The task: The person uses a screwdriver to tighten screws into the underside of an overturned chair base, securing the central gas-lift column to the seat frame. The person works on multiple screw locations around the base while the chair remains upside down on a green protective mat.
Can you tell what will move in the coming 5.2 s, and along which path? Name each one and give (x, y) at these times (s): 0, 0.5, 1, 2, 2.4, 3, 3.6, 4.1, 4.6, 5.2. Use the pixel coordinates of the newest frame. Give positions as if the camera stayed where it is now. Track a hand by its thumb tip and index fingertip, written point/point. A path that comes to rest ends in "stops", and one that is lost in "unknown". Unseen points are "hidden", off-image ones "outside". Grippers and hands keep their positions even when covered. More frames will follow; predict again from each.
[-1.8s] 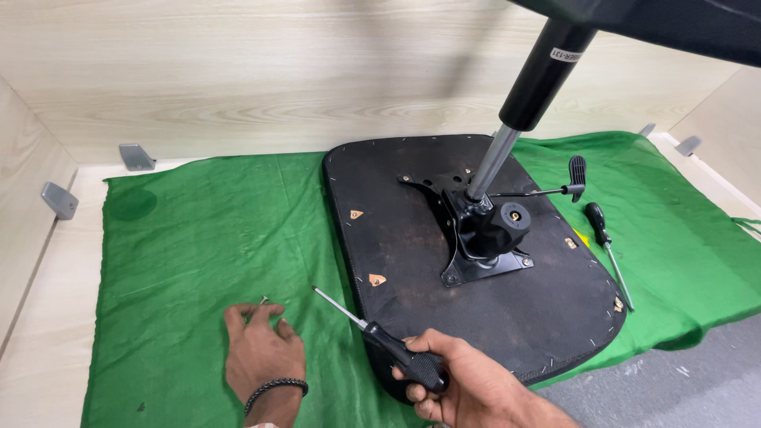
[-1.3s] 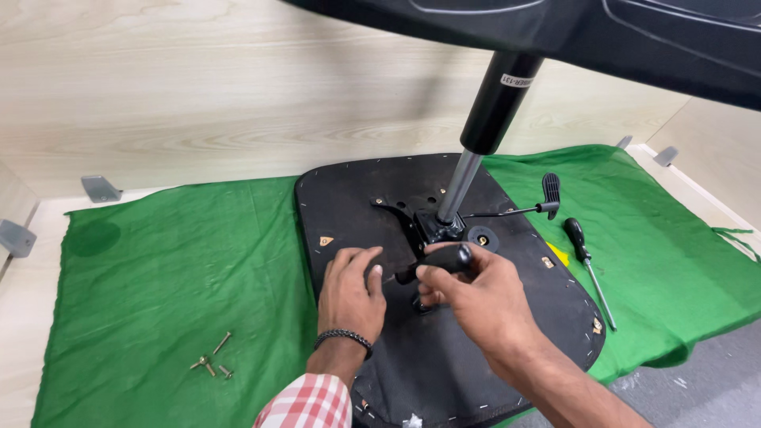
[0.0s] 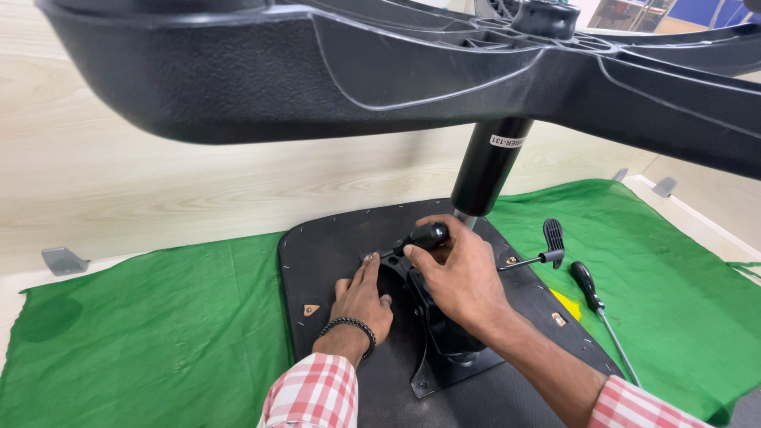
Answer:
black-handled screwdriver: (411, 241) (403, 243) (403, 241) (397, 238) (395, 233) (389, 236) (391, 231) (388, 234) (388, 243) (387, 240)
left hand: (386, 299)/(373, 256) (394, 310)/(373, 268) (391, 325)/(380, 282) (387, 329)/(380, 282) (389, 328)/(380, 281) (393, 322)/(375, 267) (388, 326)/(377, 277) stops
right hand: (410, 249)/(422, 230) (405, 250)/(419, 227) (405, 244)/(419, 220) (399, 240)/(413, 218) (400, 237)/(417, 206) (385, 238)/(397, 218) (390, 233)/(407, 211) (387, 225)/(403, 218) (393, 232)/(412, 222) (386, 227)/(399, 210)

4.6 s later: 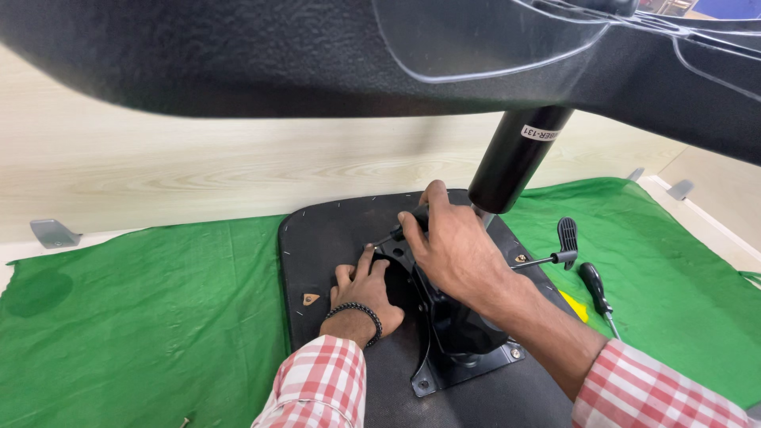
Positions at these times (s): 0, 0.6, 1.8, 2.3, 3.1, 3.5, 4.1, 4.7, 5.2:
black-handled screwdriver: (401, 231) (401, 228) (402, 229) (401, 227) (401, 214) (398, 209) (403, 199) (405, 203) (401, 205)
left hand: (392, 321)/(385, 264) (392, 321)/(386, 264) (399, 319)/(385, 264) (399, 319)/(384, 265) (397, 320)/(381, 259) (397, 321)/(379, 240) (391, 235)/(385, 216) (383, 226)/(386, 221) (378, 227)/(384, 227)
right hand: (407, 219)/(428, 210) (401, 214)/(415, 197) (407, 218)/(420, 197) (407, 214)/(418, 200) (417, 215)/(407, 176) (403, 202)/(417, 166) (418, 190)/(413, 166) (391, 219)/(404, 199) (392, 218)/(395, 210)

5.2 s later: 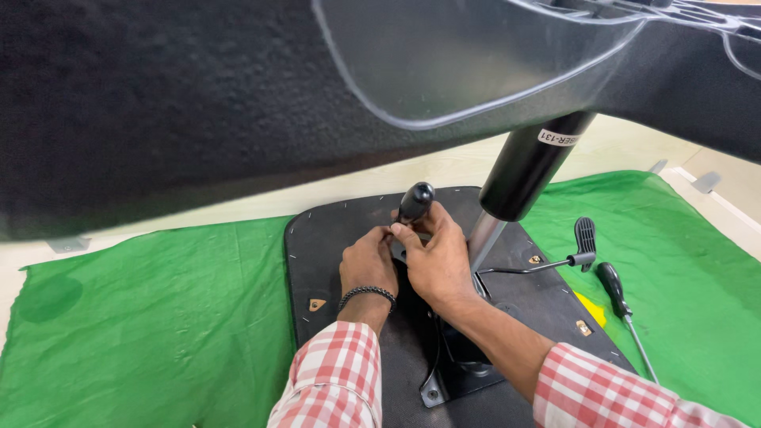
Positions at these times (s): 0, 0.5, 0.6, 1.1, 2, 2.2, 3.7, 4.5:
left hand: (384, 234)/(391, 234) (389, 232)/(392, 236) (389, 231)/(392, 234) (394, 240)/(394, 233) (391, 259)/(391, 247) (392, 262)/(390, 248) (387, 243)/(384, 245) (385, 247)/(389, 243)

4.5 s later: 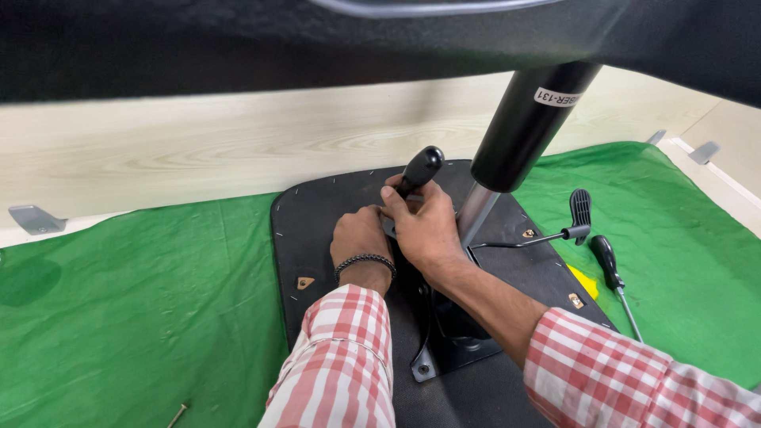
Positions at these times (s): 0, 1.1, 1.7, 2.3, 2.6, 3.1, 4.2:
left hand: (376, 221)/(380, 217) (380, 213)/(381, 215) (378, 218)/(379, 216) (381, 211)/(378, 216) (379, 210)/(375, 217) (381, 216)/(373, 200) (386, 210)/(378, 215)

